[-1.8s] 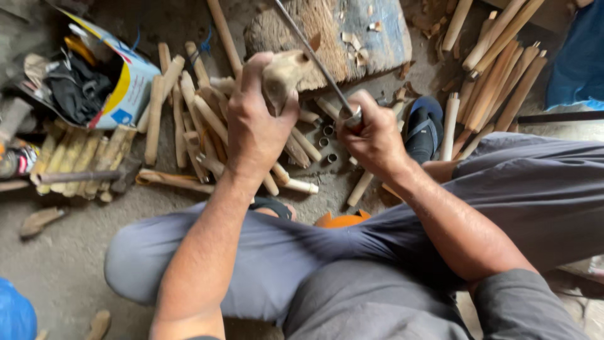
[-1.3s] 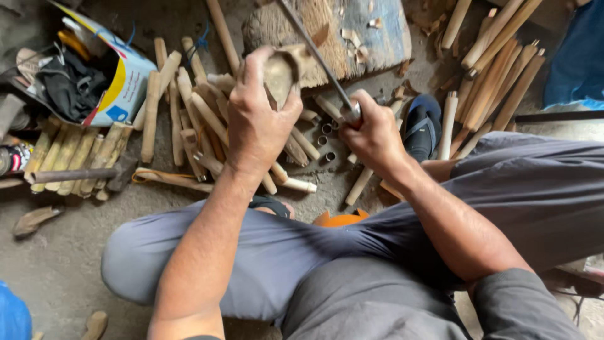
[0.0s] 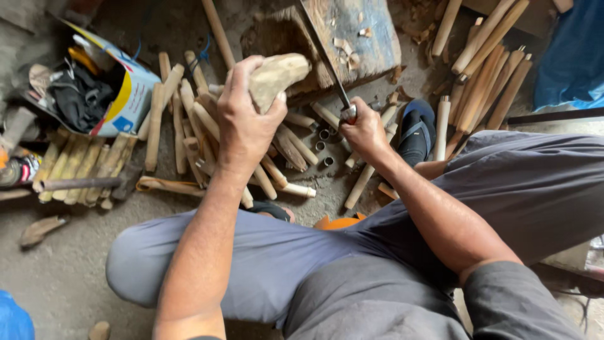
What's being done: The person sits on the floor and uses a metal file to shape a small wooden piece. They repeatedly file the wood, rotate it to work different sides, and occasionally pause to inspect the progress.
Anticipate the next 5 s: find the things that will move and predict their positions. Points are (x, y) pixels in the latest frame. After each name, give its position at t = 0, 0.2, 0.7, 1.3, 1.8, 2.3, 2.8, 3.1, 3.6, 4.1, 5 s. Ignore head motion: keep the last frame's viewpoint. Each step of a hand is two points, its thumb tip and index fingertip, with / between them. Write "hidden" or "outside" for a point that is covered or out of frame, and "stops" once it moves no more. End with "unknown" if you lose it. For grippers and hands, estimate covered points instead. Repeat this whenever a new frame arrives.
carved wooden handle with metal ferrule: (277, 76) (260, 71) (283, 103) (265, 75) (269, 79) (267, 69) (269, 70) (271, 74) (271, 89) (268, 70) (277, 72)
long steel machete knife: (326, 59) (345, 44) (394, 50) (325, 57) (293, 75) (297, 61) (300, 66) (314, 62) (302, 78) (314, 62) (312, 62)
left hand: (283, 85)/(260, 53) (235, 77)/(226, 60) (231, 110)/(244, 81) (271, 89)/(241, 69) (278, 96)/(252, 68) (278, 85)/(253, 55) (278, 86)/(256, 59) (278, 89)/(257, 61) (280, 73)/(263, 60) (283, 90)/(261, 59) (285, 90)/(262, 59)
right hand: (342, 114)/(346, 106) (340, 107)/(347, 98) (350, 126)/(362, 105) (337, 130)/(348, 121) (325, 128)/(327, 119) (332, 119)/(337, 104) (329, 123)/(333, 109) (337, 122)/(348, 119) (333, 132)/(335, 111) (332, 133)/(329, 120) (341, 116)/(341, 108)

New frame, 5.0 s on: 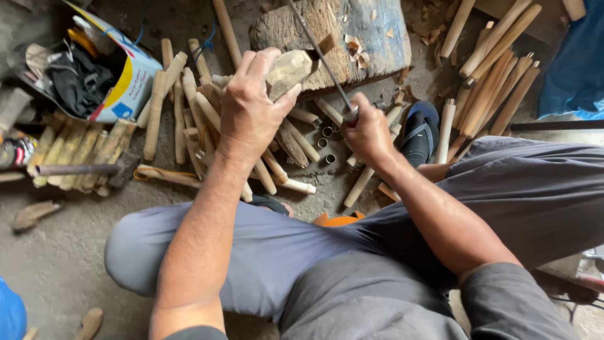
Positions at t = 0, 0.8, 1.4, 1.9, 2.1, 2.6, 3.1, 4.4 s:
carved wooden handle with metal ferrule: (291, 70) (292, 75) (292, 70) (296, 88) (303, 99) (310, 109) (294, 91) (281, 71)
long steel machete knife: (324, 62) (339, 61) (352, 57) (369, 45) (394, 48) (420, 59) (344, 51) (323, 65)
left hand: (297, 88)/(277, 56) (296, 87)/(276, 60) (296, 90)/(277, 58) (272, 106)/(265, 75) (268, 115)/(275, 82) (278, 124)/(288, 90) (291, 112)/(262, 70) (302, 93)/(269, 62)
right hand: (350, 117)/(350, 109) (353, 119)/(362, 112) (355, 105)/(366, 107) (350, 107)/(359, 93) (355, 127)/(366, 101) (361, 139)/(363, 108) (347, 114)/(359, 99) (339, 133)/(345, 126)

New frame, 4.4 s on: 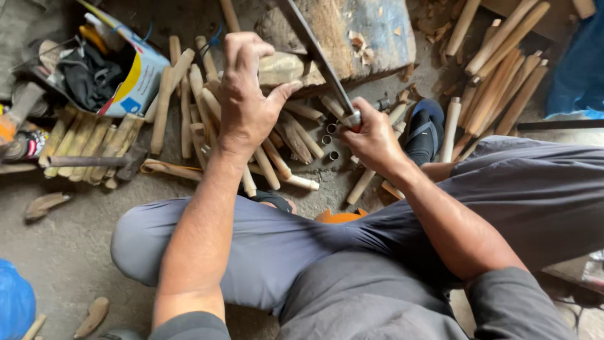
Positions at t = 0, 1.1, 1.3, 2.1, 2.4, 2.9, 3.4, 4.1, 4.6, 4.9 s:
long steel machete knife: (323, 64) (334, 63) (318, 67) (377, 65) (320, 67) (332, 65) (322, 76) (340, 69) (328, 70) (344, 66)
left hand: (301, 91)/(268, 60) (301, 87)/(270, 57) (302, 87)/(271, 57) (297, 90)/(271, 63) (293, 76)/(264, 47) (296, 74)/(270, 53) (298, 74)/(273, 57) (300, 80)/(271, 56) (295, 76)/(271, 55) (296, 76)/(271, 57)
right hand: (340, 131)/(345, 124) (349, 124)/(362, 123) (344, 124)/(346, 116) (358, 128)/(371, 122) (338, 130)/(342, 120) (349, 125)/(363, 118) (353, 132)/(360, 123) (354, 119)/(364, 116) (352, 124)/(358, 119) (350, 123)/(354, 111)

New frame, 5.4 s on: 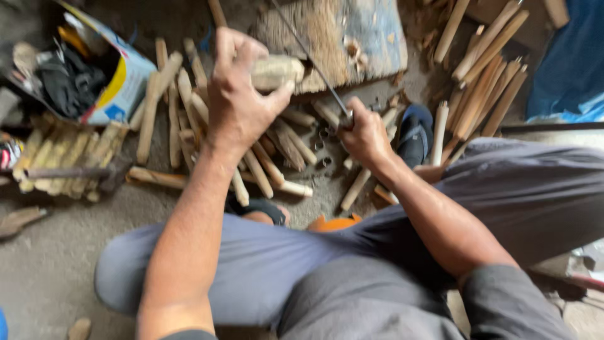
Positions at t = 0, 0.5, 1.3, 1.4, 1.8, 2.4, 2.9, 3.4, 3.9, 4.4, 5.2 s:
carved wooden handle with metal ferrule: (276, 72) (275, 72) (274, 81) (275, 88) (284, 109) (278, 123) (262, 76) (292, 98) (276, 86) (269, 77) (282, 68)
long steel machete knife: (315, 66) (318, 68) (343, 48) (336, 44) (325, 31) (328, 42) (339, 50) (331, 42) (334, 46) (336, 46) (326, 50)
left hand: (287, 76)/(264, 56) (289, 76)/(262, 56) (266, 113)/(253, 72) (266, 121)/(256, 82) (276, 152)/(267, 99) (270, 161)/(266, 109) (250, 105)/(240, 69) (290, 134)/(265, 84) (256, 110)/(253, 71) (266, 106)/(242, 46) (296, 98)/(269, 49)
right hand: (338, 121)/(348, 111) (345, 121)/(347, 114) (359, 103)/(371, 90) (355, 102)/(366, 80) (345, 105)/(359, 84) (352, 110)/(359, 85) (344, 117)/(348, 108) (343, 118)/(345, 106) (347, 117)/(348, 107) (346, 118)/(352, 112) (341, 115)/(353, 112)

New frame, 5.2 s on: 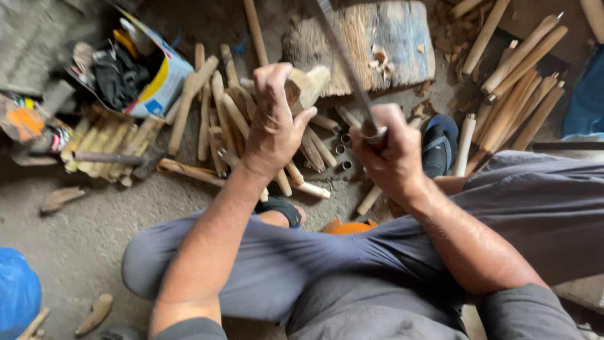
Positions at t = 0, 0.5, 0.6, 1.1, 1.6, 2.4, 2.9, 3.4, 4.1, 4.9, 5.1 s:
long steel machete knife: (348, 71) (345, 77) (360, 77) (337, 77) (332, 79) (361, 74) (362, 80) (357, 72) (360, 78) (379, 72) (358, 90)
left hand: (317, 115)/(293, 70) (317, 112)/(297, 72) (317, 117)/(297, 75) (312, 108)/(290, 61) (309, 109)/(289, 61) (316, 112)/(295, 67) (317, 110)/(295, 66) (319, 97)/(297, 42) (320, 106)/(302, 57) (314, 111)/(297, 63) (311, 109)/(292, 62)
right hand: (360, 133)/(372, 131) (361, 138)/(371, 134) (362, 142)/(374, 138) (357, 140)/(361, 135) (358, 149)/(363, 140) (364, 134)/(376, 136) (361, 134)/(372, 135) (366, 133)/(368, 125) (367, 128)/(375, 128) (377, 131)/(383, 124) (368, 131)/(372, 125)

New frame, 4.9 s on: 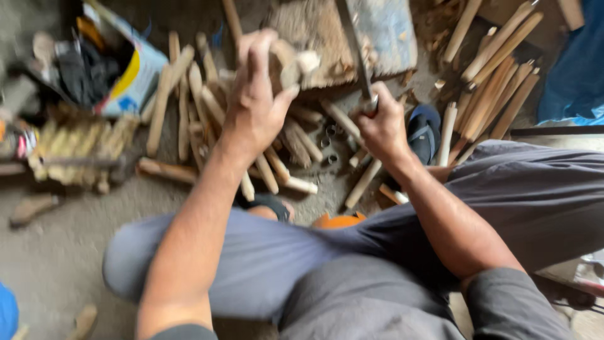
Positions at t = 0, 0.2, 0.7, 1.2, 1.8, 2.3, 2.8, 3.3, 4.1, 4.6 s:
carved wooden handle with metal ferrule: (291, 64) (287, 66) (270, 71) (262, 83) (253, 100) (260, 84) (274, 65) stops
long steel machete knife: (357, 52) (336, 71) (323, 37) (293, 43) (347, 44) (350, 46) (301, 68) (297, 64) (292, 69) (292, 68)
left hand: (293, 93)/(273, 40) (290, 91)/(268, 41) (238, 72)/(231, 45) (217, 76)/(227, 47) (206, 90)/(214, 33) (223, 99)/(205, 22) (284, 80)/(257, 44) (270, 85)/(257, 50) (282, 83)/(255, 49) (283, 82)/(258, 46)
right hand: (357, 113)/(363, 105) (348, 113)/(352, 106) (347, 105)/(358, 86) (341, 117)/(351, 103) (359, 106)/(368, 96) (356, 106)/(361, 99) (326, 127)/(331, 111) (325, 128)/(329, 119) stops

